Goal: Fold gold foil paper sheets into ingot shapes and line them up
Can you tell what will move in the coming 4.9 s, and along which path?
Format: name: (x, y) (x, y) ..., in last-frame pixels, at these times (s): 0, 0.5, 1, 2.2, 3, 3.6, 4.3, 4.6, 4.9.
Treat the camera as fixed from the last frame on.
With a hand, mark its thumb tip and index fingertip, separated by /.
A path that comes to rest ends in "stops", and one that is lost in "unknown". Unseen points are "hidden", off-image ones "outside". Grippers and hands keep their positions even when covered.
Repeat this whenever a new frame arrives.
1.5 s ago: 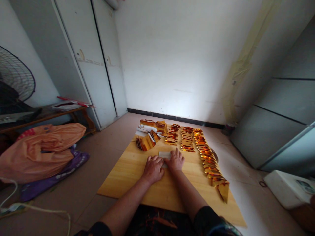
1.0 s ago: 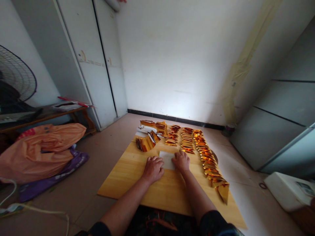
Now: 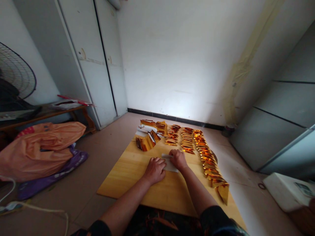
left hand: (164, 171)/(167, 168) (164, 170)/(167, 166) (164, 170)/(169, 166) (164, 170)/(170, 165) (164, 170)/(169, 166) (170, 173)/(170, 166) (169, 169)/(170, 167) stops
right hand: (172, 158)/(170, 156) (167, 164)/(166, 161) (172, 164)/(169, 161) (175, 158)/(176, 157) (184, 162)/(179, 157) (177, 168)/(173, 167) (175, 167)/(174, 166) (176, 166)/(173, 166) (174, 163)/(174, 164)

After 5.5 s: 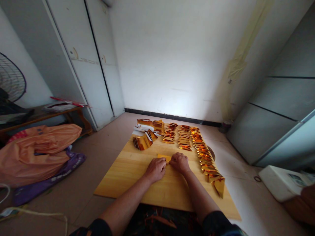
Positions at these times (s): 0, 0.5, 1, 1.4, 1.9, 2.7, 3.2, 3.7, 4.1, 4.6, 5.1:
gold foil paper sheet: (168, 160) (168, 160) (167, 160) (167, 160) (167, 159) (162, 157) stops
left hand: (163, 168)/(165, 169) (165, 170)/(168, 168) (164, 170)/(168, 168) (164, 171)/(167, 168) (165, 165)/(165, 167) (160, 165)/(161, 166) (158, 168)/(164, 166) (159, 167)/(162, 168) (160, 167)/(163, 166) (160, 164)/(161, 167) (156, 168)/(160, 169)
right hand: (172, 160)/(172, 161) (172, 160)/(172, 161) (173, 160)/(172, 161) (173, 161)/(172, 161) (175, 160)/(171, 162) (166, 165)/(164, 166) (166, 166)/(162, 165) (166, 168)/(163, 168) (164, 166)/(163, 166) (166, 165)/(163, 165) (164, 161)/(164, 164)

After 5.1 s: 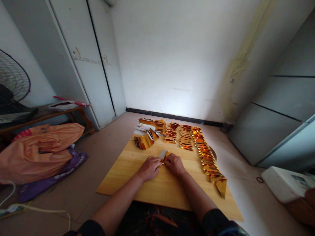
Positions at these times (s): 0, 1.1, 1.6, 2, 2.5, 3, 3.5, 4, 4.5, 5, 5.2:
left hand: (158, 168)/(161, 168) (157, 170)/(163, 166) (158, 170)/(163, 168) (158, 169)/(163, 168) (160, 161)/(161, 163) (157, 162)/(158, 165) (158, 167)/(160, 164) (158, 165)/(159, 164) (158, 163)/(158, 165) (158, 166)/(159, 166) (157, 166)/(159, 167)
right hand: (165, 161)/(166, 163) (164, 159)/(165, 161) (166, 161)/(165, 161) (168, 162)/(165, 161) (167, 162)/(166, 164) (164, 168)/(162, 169) (164, 167)/(164, 168) (164, 165)/(165, 168) (166, 165)/(164, 165) (166, 162)/(165, 163) (165, 161)/(166, 162)

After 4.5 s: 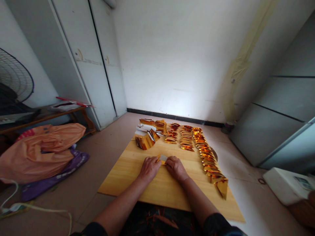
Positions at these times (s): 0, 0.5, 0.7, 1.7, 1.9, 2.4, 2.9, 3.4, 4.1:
right hand: (167, 165)/(165, 166) (167, 162)/(166, 163) (166, 161)/(167, 162) (170, 161)/(166, 159) (167, 161)/(166, 160) (171, 160)/(167, 160) (163, 168)/(162, 171) (165, 170)/(162, 166) (163, 165)/(160, 166)

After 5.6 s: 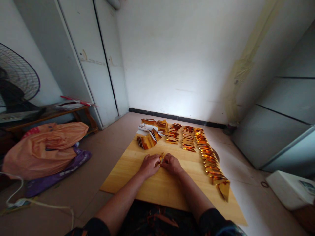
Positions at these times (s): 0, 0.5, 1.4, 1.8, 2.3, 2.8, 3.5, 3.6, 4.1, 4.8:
left hand: (158, 165)/(160, 164) (158, 166)/(162, 164) (159, 165)/(162, 166) (160, 167)/(165, 165) (160, 166)/(164, 164) (159, 160)/(163, 160) (160, 159)/(163, 157) (160, 159)/(163, 157) (160, 160)/(164, 154) (160, 156)/(164, 155)
right hand: (163, 163)/(164, 165) (162, 163)/(164, 164) (169, 163)/(167, 161) (171, 162)/(168, 161) (168, 165)/(165, 165) (164, 164)/(164, 165) (168, 160)/(168, 161) (168, 160)/(168, 161) (168, 159)/(167, 159) (171, 158)/(169, 158)

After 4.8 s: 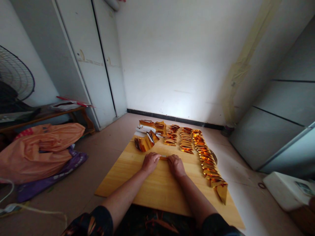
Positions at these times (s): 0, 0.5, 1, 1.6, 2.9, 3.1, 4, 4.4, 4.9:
left hand: (158, 158)/(162, 157) (157, 157)/(161, 150) (158, 156)/(161, 156) (159, 156)/(162, 158) (161, 158)/(162, 158) (159, 158)/(163, 157) (159, 158)/(163, 158) (161, 161)/(162, 157) (162, 159)/(163, 160)

